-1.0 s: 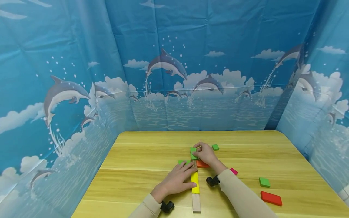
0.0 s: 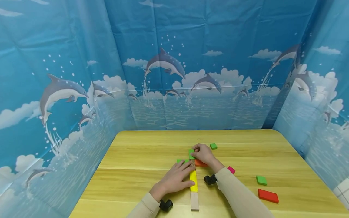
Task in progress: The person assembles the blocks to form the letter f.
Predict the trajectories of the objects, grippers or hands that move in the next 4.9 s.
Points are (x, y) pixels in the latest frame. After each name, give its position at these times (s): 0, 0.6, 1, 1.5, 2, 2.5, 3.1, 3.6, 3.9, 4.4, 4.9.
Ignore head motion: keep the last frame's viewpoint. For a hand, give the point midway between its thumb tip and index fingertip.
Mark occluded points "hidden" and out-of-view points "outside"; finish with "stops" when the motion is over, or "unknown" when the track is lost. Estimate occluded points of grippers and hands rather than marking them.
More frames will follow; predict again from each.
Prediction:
right hand: (197, 151) (197, 151) (200, 150) (206, 149) (218, 151) (233, 153) (253, 160) (262, 173) (265, 181) (263, 187) (261, 186)

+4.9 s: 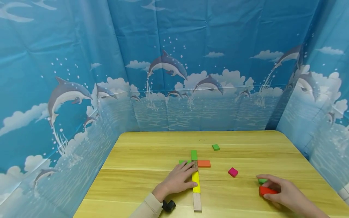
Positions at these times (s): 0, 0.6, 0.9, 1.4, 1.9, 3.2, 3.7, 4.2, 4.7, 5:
red rectangular block: (268, 192) (262, 180) (255, 173) (243, 162) (230, 152) (210, 141) (204, 143) (201, 145) (200, 146) (199, 146)
right hand: (265, 186) (261, 178) (255, 172) (243, 162) (231, 153) (211, 143) (205, 144) (204, 145) stops

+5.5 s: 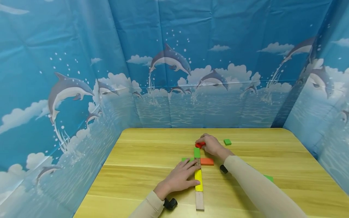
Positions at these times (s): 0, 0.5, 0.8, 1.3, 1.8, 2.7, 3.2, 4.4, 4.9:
right hand: (204, 145) (203, 145) (203, 143) (209, 138) (217, 137) (230, 138) (231, 140) stops

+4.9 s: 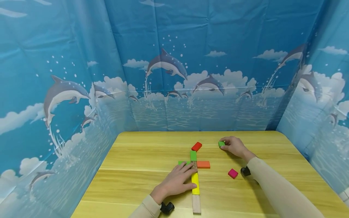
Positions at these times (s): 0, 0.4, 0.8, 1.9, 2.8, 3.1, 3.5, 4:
small green square block: (221, 144) (220, 143) (218, 142) (208, 142) (205, 143) stops
right hand: (226, 144) (224, 143) (222, 142) (212, 142) (209, 143) (209, 143) (209, 143) (211, 141)

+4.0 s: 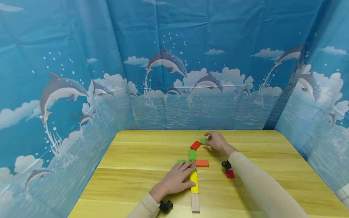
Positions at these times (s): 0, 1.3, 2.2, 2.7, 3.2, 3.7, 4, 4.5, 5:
small magenta square block: (230, 174) (230, 174) (230, 172) (230, 172) (230, 172) (230, 172) (230, 171) (228, 165) (223, 158)
right hand: (209, 139) (224, 152) (233, 171) (233, 173) (233, 173) (234, 173) (233, 171) (232, 166) (227, 159)

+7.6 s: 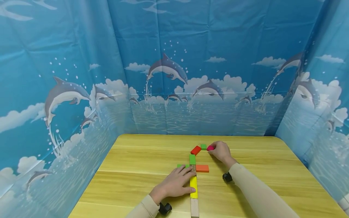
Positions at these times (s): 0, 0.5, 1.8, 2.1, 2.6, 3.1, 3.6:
right hand: (214, 149) (214, 149) (220, 148) (225, 148) (233, 151) (244, 161) (254, 172)

